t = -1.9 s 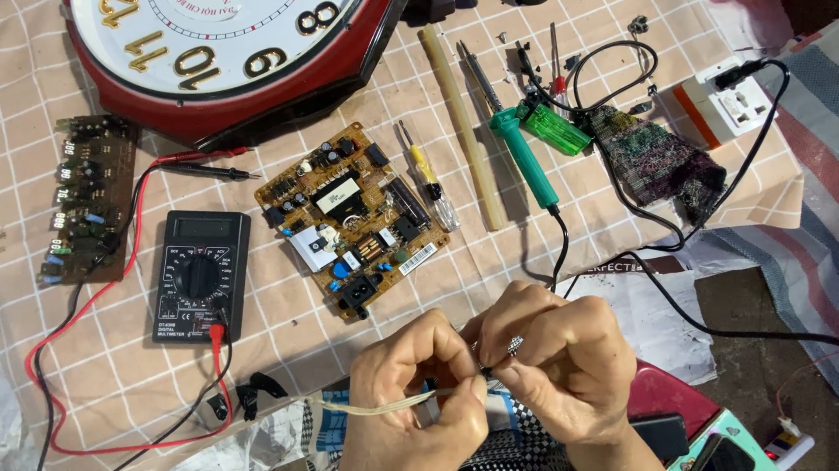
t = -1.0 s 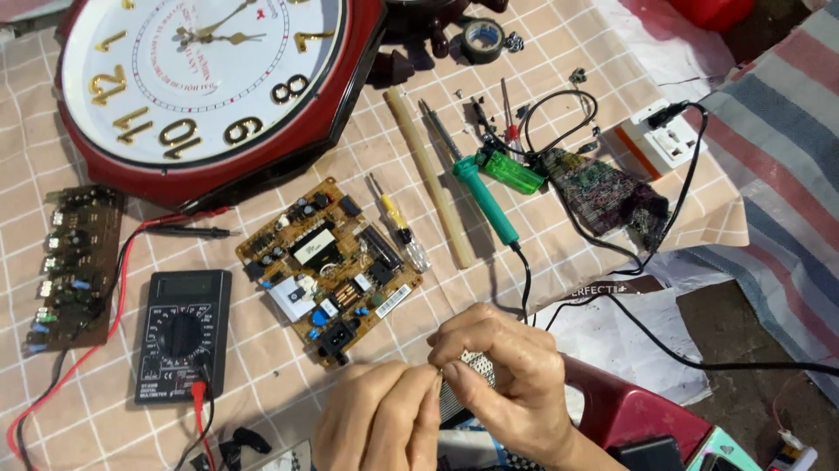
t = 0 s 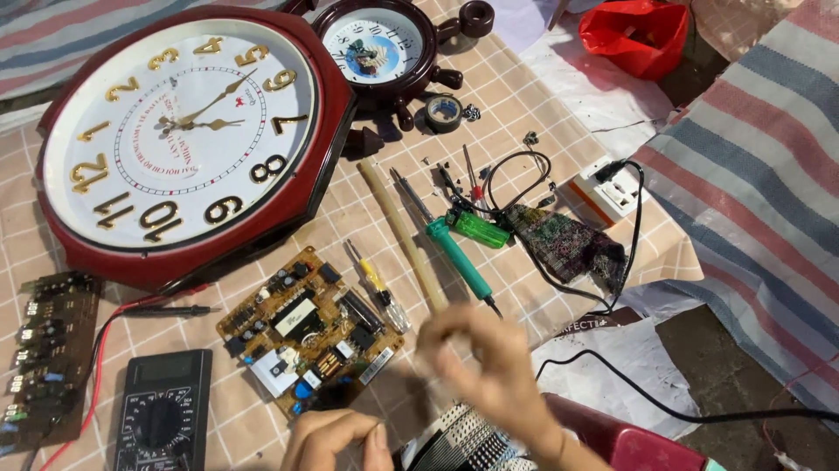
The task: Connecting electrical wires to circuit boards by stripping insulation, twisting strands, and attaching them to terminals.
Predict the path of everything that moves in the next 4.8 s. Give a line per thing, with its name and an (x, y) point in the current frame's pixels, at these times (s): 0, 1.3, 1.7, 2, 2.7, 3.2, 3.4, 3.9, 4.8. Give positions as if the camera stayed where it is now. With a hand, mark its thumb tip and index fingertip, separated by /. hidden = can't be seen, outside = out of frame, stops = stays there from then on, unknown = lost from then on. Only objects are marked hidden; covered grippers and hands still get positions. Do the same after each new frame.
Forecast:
cream electrical wire: hidden (319, 436) outside outside outside outside outside outside (355, 465)
tiny black electronic component: hidden hidden (429, 371) (443, 385) (439, 385) (448, 390) (449, 402) (433, 419) (435, 413)
left hand: (377, 437)/(373, 434) (372, 387)/(367, 374) (412, 422)/(411, 423) (418, 439)/(418, 438) (420, 436)/(418, 431) (421, 439)/(420, 432) (425, 440)/(421, 439) (427, 436)/(423, 429) (427, 431)/(426, 428)
right hand: (427, 345)/(422, 335) (458, 178)/(456, 174) (431, 368)/(428, 367) (446, 384)/(440, 381) (445, 385)/(431, 367) (445, 398)/(449, 385) (448, 418)/(442, 397) (431, 414)/(439, 420) (438, 410)/(437, 410)

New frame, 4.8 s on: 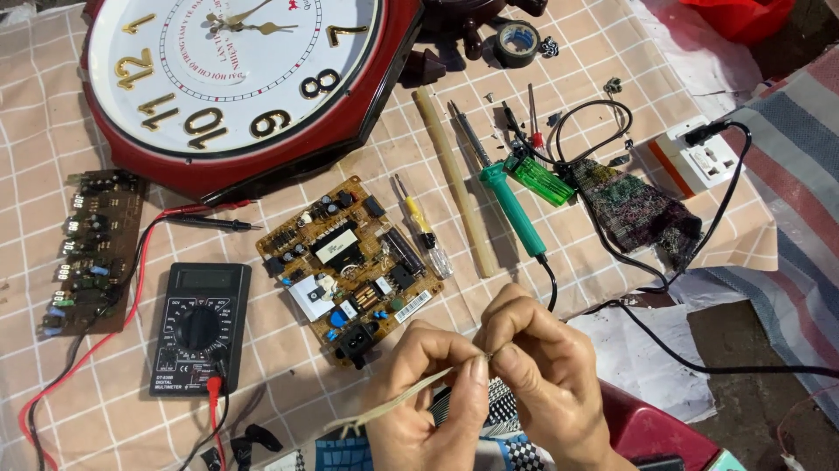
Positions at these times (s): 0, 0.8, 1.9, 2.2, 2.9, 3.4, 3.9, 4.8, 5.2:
cream electrical wire: (401, 396) (412, 386) (449, 439) (428, 433) (398, 394) (403, 394) (405, 407) (408, 398) (407, 396)
tiny black electronic component: (489, 356) hidden hidden hidden (522, 344) (522, 348) (527, 364) hidden hidden
left hand: (478, 373)/(478, 370) (482, 379)/(479, 377) (481, 384)/(481, 381) (490, 387)/(481, 381) (475, 396)/(474, 398) (482, 394)/(480, 397) (492, 400)/(491, 406) (487, 415)/(483, 416) (480, 414)/(475, 416)
right hand: (493, 353)/(491, 354) (489, 361)/(496, 360) (500, 365)/(498, 344) (496, 365)/(497, 367) (518, 357)/(528, 333) (529, 342)/(517, 337) (524, 355)/(524, 353) (515, 369)/(510, 378) (506, 378)/(501, 382)

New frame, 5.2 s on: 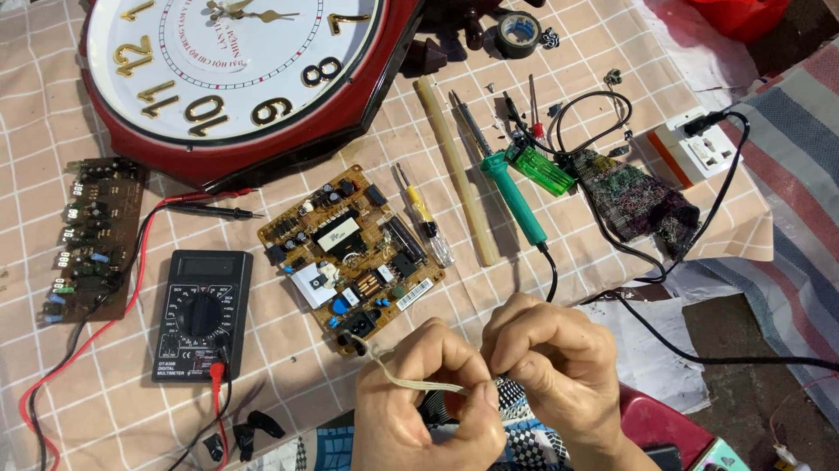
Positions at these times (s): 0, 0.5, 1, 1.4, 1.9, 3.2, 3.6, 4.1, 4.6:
cream electrical wire: (409, 383) (407, 383) (406, 384) (401, 380) (434, 404) (393, 403) (403, 410) (416, 417) (434, 422)
tiny black electronic component: hidden hidden (499, 358) hidden hidden hidden (518, 348) (525, 363) (516, 359)
left hand: (481, 401)/(477, 402) (478, 401)/(474, 402) (480, 402)/(476, 401) (480, 400)/(474, 400) (484, 386)/(479, 389) (475, 381)/(469, 380) (487, 386)/(484, 385) (496, 391)/(495, 391) (503, 385)/(499, 390)
right hand: (507, 365)/(502, 369) (501, 364)/(497, 365) (507, 359)/(511, 349) (515, 371)/(522, 366) (495, 366)/(496, 365) (525, 342)/(504, 347) (519, 359)/(519, 334) (526, 359)/(533, 351) (514, 353)/(520, 353)

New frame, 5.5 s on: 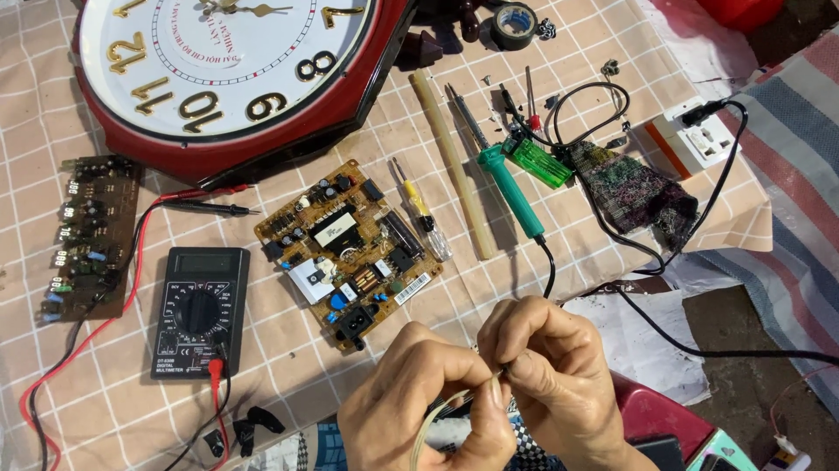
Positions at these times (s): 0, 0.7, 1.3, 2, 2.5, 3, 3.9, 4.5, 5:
tiny black electronic component: (503, 369) (498, 372) (502, 364) (502, 355) (500, 357) (500, 356) (494, 345) (490, 348) (482, 351)
left hand: (496, 380)/(490, 391) (491, 382)/(487, 389) (490, 387)/(487, 380) (484, 382)/(483, 365) (484, 380)/(481, 370) (487, 374)/(480, 372) (478, 366)/(479, 348) (477, 368)/(474, 359) (469, 368)/(472, 363)
right hand: (510, 361)/(509, 358) (502, 366)/(505, 362) (505, 354)/(507, 352) (504, 350)/(505, 348) (503, 351)/(505, 349) (504, 352)/(506, 347) (501, 341)/(502, 337) (496, 344)/(497, 339) (485, 343)/(484, 341)

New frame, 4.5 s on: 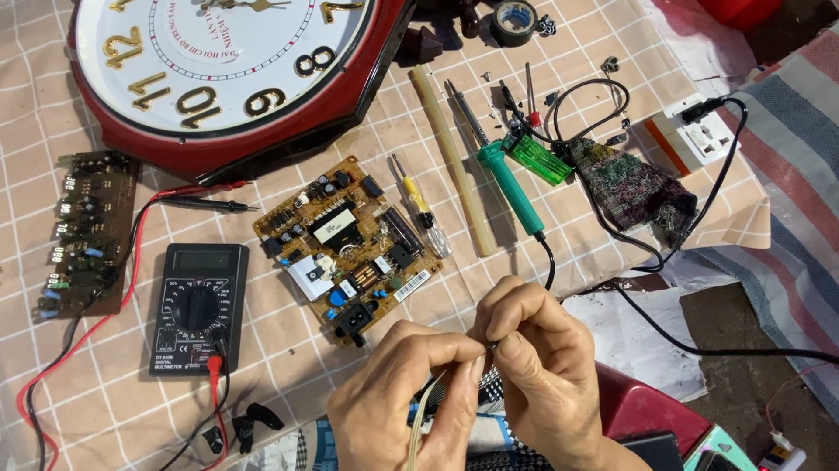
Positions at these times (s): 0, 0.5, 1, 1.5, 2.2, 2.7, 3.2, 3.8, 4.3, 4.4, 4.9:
cream electrical wire: (421, 409) (418, 408) (417, 409) (416, 408) (408, 398) (391, 408) (364, 394) (383, 373) (392, 357) (394, 357) (374, 371)
tiny black electronic component: (492, 347) (483, 350) (484, 350) (482, 349) (469, 328) (468, 326) hidden hidden hidden hidden hidden
left hand: (478, 367)/(475, 358) (470, 367)/(473, 362) (471, 365)/(470, 357) (468, 365)/(471, 359) (464, 347)/(458, 333) (456, 354)/(455, 336) (447, 359)/(448, 347) (432, 348)/(425, 332) (420, 337)/(417, 325) (421, 336)/(417, 323) (427, 342)/(430, 335)
right hand: (497, 342)/(498, 337) (486, 342)/(485, 339) (489, 340)/(489, 340) (488, 342)/(484, 340) (474, 327)/(474, 322) (472, 320)/(469, 317) (490, 320)/(476, 320) (453, 312)/(433, 314) (454, 321)/(456, 324) (454, 323)/(460, 325) (447, 336)/(452, 338)

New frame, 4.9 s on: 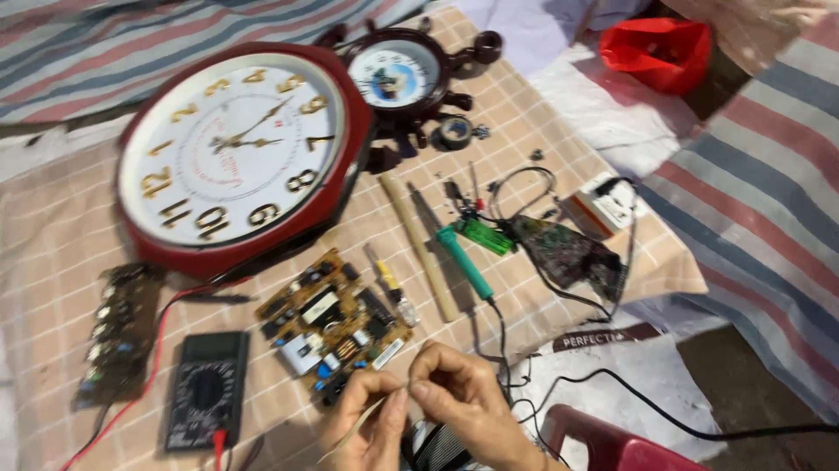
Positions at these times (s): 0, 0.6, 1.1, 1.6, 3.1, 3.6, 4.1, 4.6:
cream electrical wire: (354, 428) (349, 419) (369, 422) (361, 418) (268, 439) (328, 432) (295, 440) (256, 455)
left hand: (400, 398)/(403, 392) (376, 401)/(378, 399) (395, 410)/(392, 408) (406, 415)/(407, 412) (348, 397)/(353, 399) (384, 417)/(386, 419) (345, 411)/(346, 406) (321, 411)/(318, 407)
right hand: (412, 390)/(417, 392) (387, 392)/(396, 399) (398, 395)/(404, 400) (406, 389)/(410, 396) (413, 366)/(408, 372) (376, 407)/(386, 409) (387, 318)/(387, 325) (424, 314)/(414, 274)

